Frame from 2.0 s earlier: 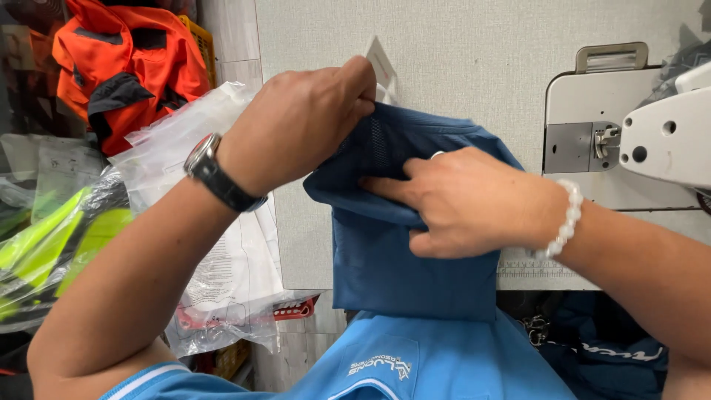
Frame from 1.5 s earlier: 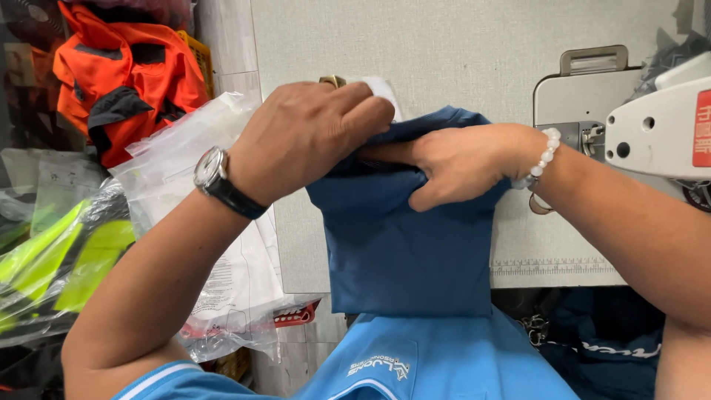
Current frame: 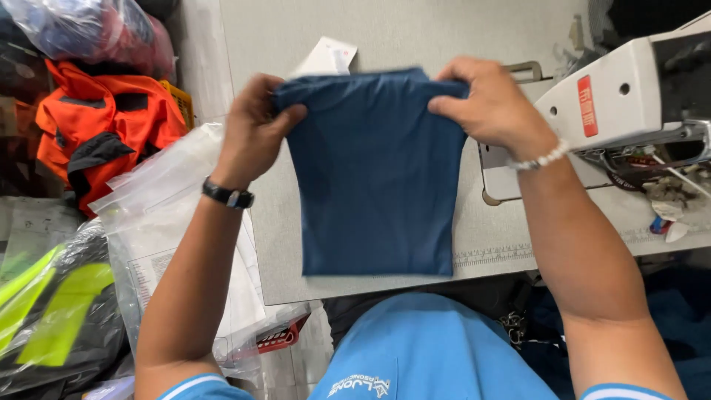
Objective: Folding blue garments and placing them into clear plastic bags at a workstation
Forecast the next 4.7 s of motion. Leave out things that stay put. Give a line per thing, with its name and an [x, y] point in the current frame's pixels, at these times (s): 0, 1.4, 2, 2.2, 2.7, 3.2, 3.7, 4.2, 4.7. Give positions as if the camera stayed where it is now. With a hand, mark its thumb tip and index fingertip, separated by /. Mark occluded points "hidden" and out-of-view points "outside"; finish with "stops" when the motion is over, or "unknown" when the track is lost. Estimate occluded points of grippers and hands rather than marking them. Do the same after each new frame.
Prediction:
blue T-shirt with white tags: [375, 172] [388, 170] [388, 164] [390, 160] [385, 155] [385, 150] [404, 149] [398, 142] [400, 205]
left hand: [301, 107]/[286, 93] [355, 259]/[344, 248] [449, 213]/[448, 204] [457, 204]/[451, 205] [473, 216]/[456, 195] [459, 216]/[452, 187] [463, 228]/[463, 192] [377, 174]/[348, 145] [442, 330]/[423, 279]
right hand: [434, 101]/[438, 91] [501, 200]/[508, 198] [485, 185]/[485, 192] [472, 214]/[482, 178] [473, 192]/[472, 186] [477, 202]/[479, 187] [477, 204]/[476, 188] [464, 213]/[468, 222] [497, 189]/[511, 185]

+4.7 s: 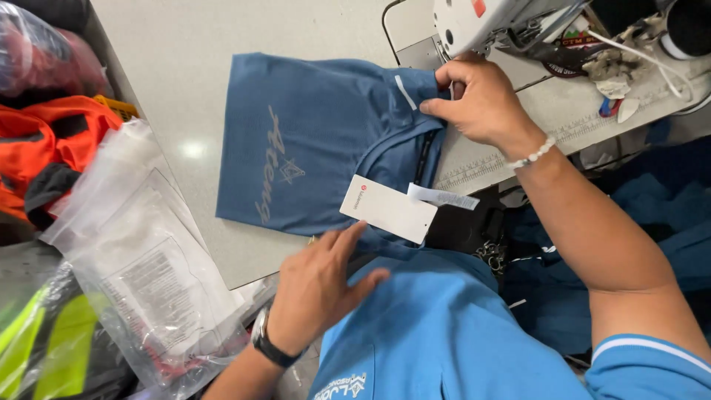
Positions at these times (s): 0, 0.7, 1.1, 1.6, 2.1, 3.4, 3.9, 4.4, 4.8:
blue T-shirt with white tags: [328, 150] [328, 149] [331, 141] [334, 155] [326, 170] [320, 151] [313, 148] [315, 149] [320, 150]
left hand: [385, 262]/[358, 217] [392, 113]/[400, 108] [395, 102]/[411, 105] [358, 112]/[341, 98] [327, 173]/[301, 127] [346, 127]/[324, 55] [356, 154]/[339, 146] [337, 153]/[337, 155] [310, 145]/[314, 155]
right hand: [422, 106]/[435, 98] [431, 122]/[437, 105] [424, 114]/[430, 74] [435, 81]/[442, 87] [427, 157]/[438, 131] [409, 184]/[412, 143] [418, 156]/[414, 138] [378, 170]/[370, 158] [374, 145]/[397, 138]

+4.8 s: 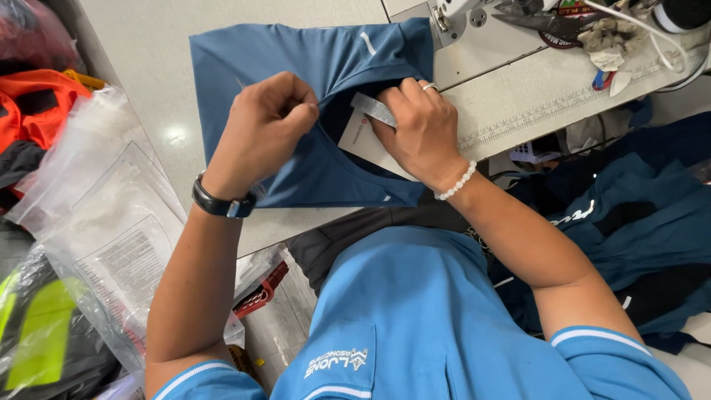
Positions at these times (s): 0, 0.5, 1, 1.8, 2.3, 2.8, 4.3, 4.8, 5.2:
clear plastic bag: hidden hidden hidden hidden hidden hidden [139, 256] [152, 200] [164, 150]
left hand: [304, 109]/[308, 120] [335, 120]/[314, 88] [357, 119]/[353, 109] [413, 15]/[400, 2] [432, 6]/[432, 10] [388, 34]/[403, 34] [211, 331]/[187, 327] unknown
right hand: [369, 116]/[393, 109] [420, 123]/[423, 110] [396, 87]/[406, 74] [432, 41]/[423, 26] [413, 66]/[421, 67] [418, 48]/[428, 51] [409, 83]/[444, 67] [357, 154]/[355, 118] [408, 152]/[413, 114]

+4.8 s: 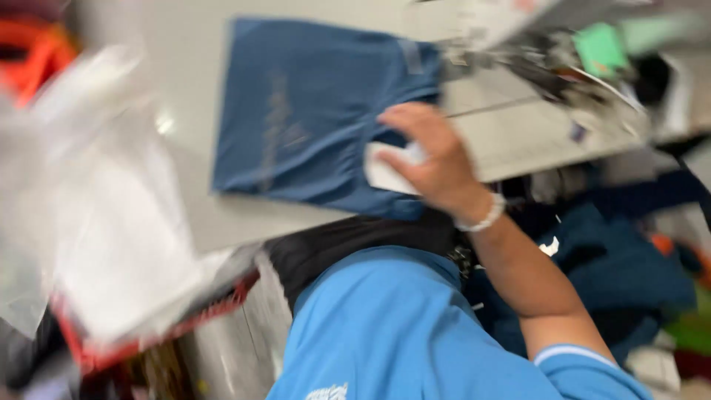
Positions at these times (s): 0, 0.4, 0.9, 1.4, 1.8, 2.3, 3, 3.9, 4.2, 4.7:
clear plastic bag: [142, 173] [167, 123] [200, 57] [246, 45] [242, 42] [246, 39] [259, 61] stops
smartphone with charging cable: [602, 50] [602, 50] [602, 50] [602, 50] [602, 50] [612, 46] [603, 68] stops
crumpled beige rag: [592, 94] [592, 94] [592, 94] [570, 110] [552, 122] [512, 118] stops
right hand: [376, 152]/[381, 117] [427, 155]/[436, 121] [431, 112]/[448, 88] [628, 68]/[653, 56] [582, 111]/[598, 92] [599, 66]/[650, 39] [605, 115]/[627, 89] [624, 84]/[608, 72] [616, 82]/[600, 73] [635, 92]/[630, 77]

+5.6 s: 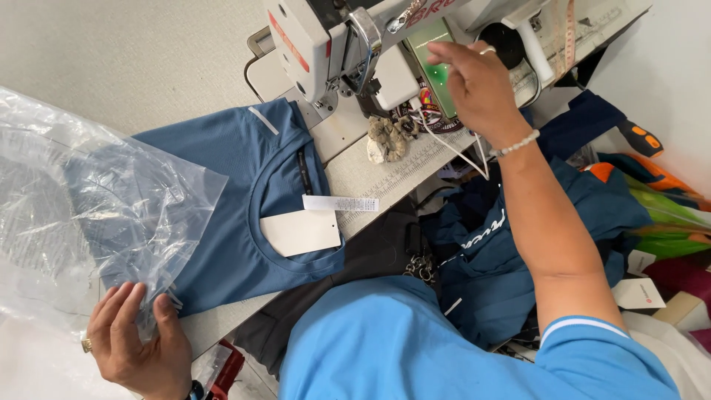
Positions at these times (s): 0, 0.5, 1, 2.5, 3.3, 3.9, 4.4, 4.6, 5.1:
right hand: [452, 66]/[431, 47] [459, 72]/[436, 57] [489, 58]/[472, 36] [497, 63]/[490, 44] [501, 63]/[490, 46] [490, 72]/[481, 54] [468, 28]/[459, 18] [458, 25]/[450, 19] [512, 35]/[500, 4]

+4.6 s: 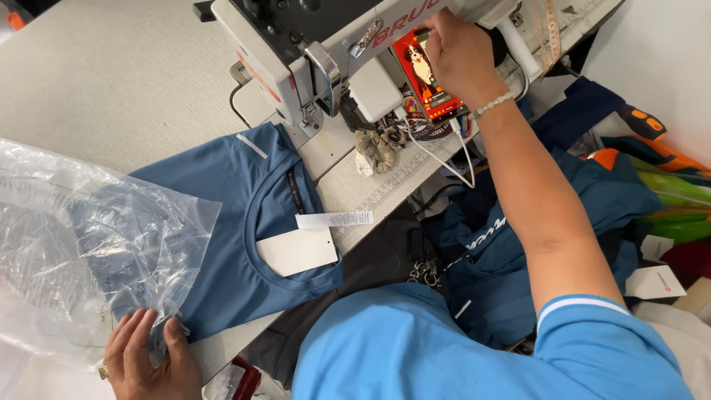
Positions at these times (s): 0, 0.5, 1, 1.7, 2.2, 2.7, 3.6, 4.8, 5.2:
blue T-shirt with white tags: [217, 230] [217, 230] [217, 230] [217, 230] [217, 230] [217, 230] [217, 230] [222, 249] [221, 253]
clear plastic bag: [98, 244] [107, 242] [106, 245] [102, 244] [102, 245] [104, 240] [116, 256] [130, 276] [133, 278]
left hand: [169, 316]/[151, 315] [170, 314]/[150, 313] [173, 314]/[151, 313] [172, 314]/[153, 313] [167, 317]/[152, 313] [171, 315]/[151, 312] [216, 338]/[199, 332] outside outside/[141, 394]
right hand: [435, 32]/[427, 26] [487, 39]/[470, 9] [492, 90]/[484, 66] [488, 98]/[479, 73] [483, 98]/[474, 73] [479, 96]/[471, 74] [262, 248]/[256, 193] [234, 223]/[209, 153] [236, 234]/[231, 185]

